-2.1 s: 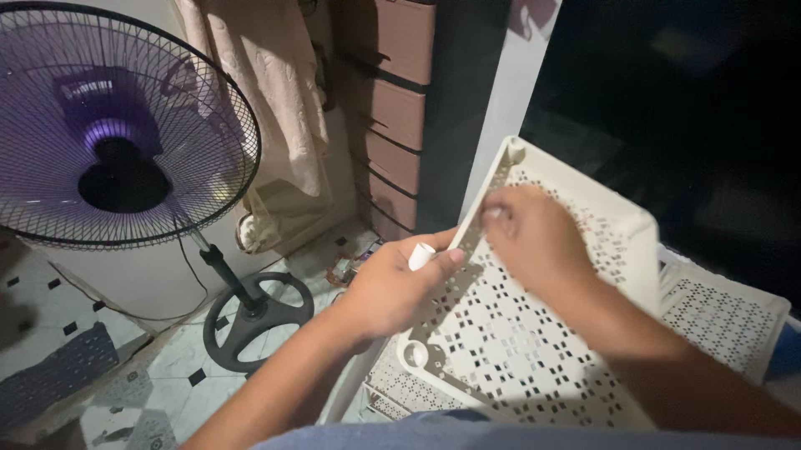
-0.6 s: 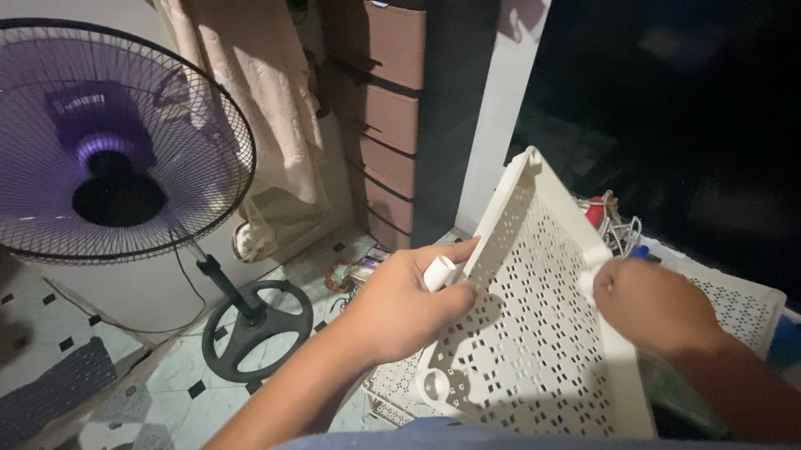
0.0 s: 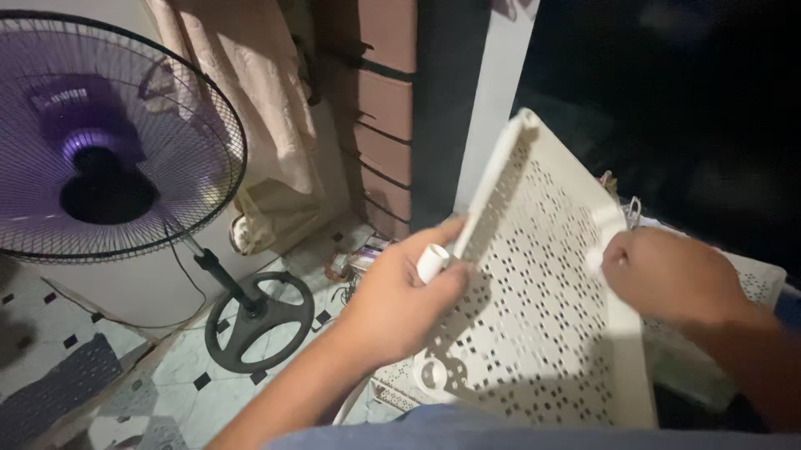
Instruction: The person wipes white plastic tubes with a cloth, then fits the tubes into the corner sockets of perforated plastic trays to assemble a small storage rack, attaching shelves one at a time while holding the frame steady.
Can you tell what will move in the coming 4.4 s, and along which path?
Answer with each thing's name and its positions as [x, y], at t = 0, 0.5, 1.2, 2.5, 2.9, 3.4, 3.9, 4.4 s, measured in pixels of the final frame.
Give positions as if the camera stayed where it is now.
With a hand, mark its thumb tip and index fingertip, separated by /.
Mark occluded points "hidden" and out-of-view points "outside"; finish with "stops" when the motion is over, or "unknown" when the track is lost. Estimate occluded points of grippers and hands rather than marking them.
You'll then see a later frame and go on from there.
white perforated plastic tray: [536, 290] [477, 133] [468, 124] [481, 138] [463, 143] stops
white plastic tube: [386, 337] [351, 254] [332, 256] [348, 271] [340, 277] stops
small white cloth: [597, 261] [542, 255] [497, 255] [405, 288] [406, 287] [422, 281] stops
left hand: [468, 272]/[476, 225] [401, 164]/[381, 105] [381, 163]/[361, 101] [382, 175]/[365, 121] [374, 183]/[364, 132] [380, 185]/[369, 138] [377, 180]/[363, 130] [376, 181]/[366, 131]
right hand: [612, 270]/[617, 277] [549, 247]/[553, 241] [496, 252]/[495, 247] [414, 282]/[404, 271] [414, 289]/[416, 283] [399, 291]/[406, 283] [415, 293]/[417, 287] [416, 289]/[416, 283]

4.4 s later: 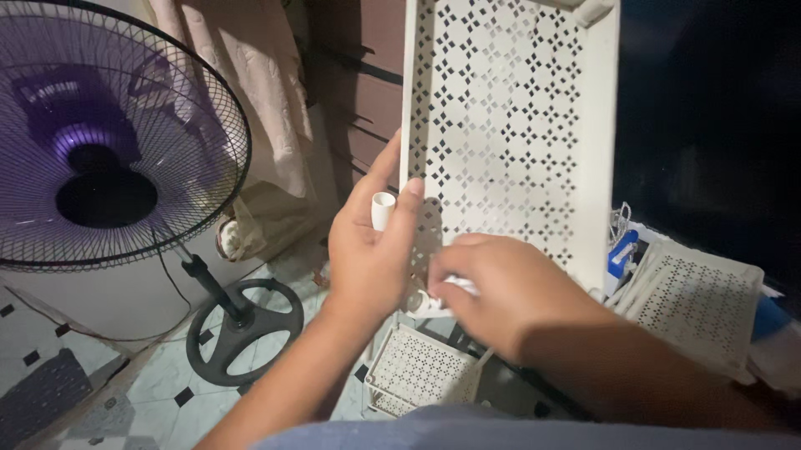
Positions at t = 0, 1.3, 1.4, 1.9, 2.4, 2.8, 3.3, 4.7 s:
white perforated plastic tray: [506, 150] [495, 159] [506, 162] [499, 159] [501, 155] [499, 180] [501, 187] [517, 194]
white plastic tube: [372, 281] [372, 301] [380, 306] [367, 298] [361, 295] [358, 301] [355, 300] [374, 314]
small white cloth: [448, 290] [429, 282] [428, 263] [419, 253] [429, 255] [419, 288] [424, 292] [438, 285]
left hand: [415, 185]/[402, 134] [405, 193]/[400, 154] [409, 193]/[401, 152] [405, 185]/[402, 143] [404, 180]/[399, 139] [415, 194]/[408, 156] [422, 197]/[417, 157] [421, 191]/[417, 161]
right hand: [446, 294]/[443, 288] [440, 278]/[430, 280] [429, 269]/[424, 268] [420, 260]/[411, 258] [423, 248]/[410, 250] [417, 281]/[412, 284] [417, 287]/[415, 290] [423, 288]/[420, 280]

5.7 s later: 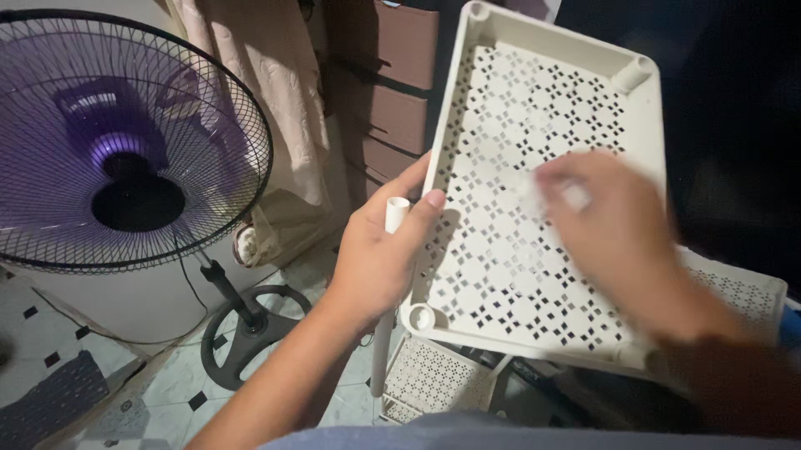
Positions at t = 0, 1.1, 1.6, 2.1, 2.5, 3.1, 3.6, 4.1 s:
white perforated plastic tray: [544, 200] [578, 263] [560, 267] [555, 243] [541, 246] [563, 276] [559, 289] [541, 291]
white plastic tube: [387, 306] [392, 332] [382, 331] [387, 327] [381, 327] [386, 336] [384, 335] [380, 339]
small white cloth: [561, 194] [548, 117] [529, 132] [486, 222] [479, 213] [528, 159] [543, 140] [571, 201]
left hand: [437, 198]/[439, 161] [474, 237]/[486, 201] [466, 237]/[477, 203] [459, 232]/[464, 196] [453, 227]/[461, 195] [471, 251]/[480, 218] [476, 248]/[489, 219] [473, 259]/[484, 227]
right hand: [533, 199]/[530, 180] [537, 119]/[543, 87] [521, 140]/[532, 107] [473, 235]/[476, 198] [470, 225]/[471, 186] [511, 160]/[530, 111] [534, 143]/[534, 117] [580, 202]/[572, 191]

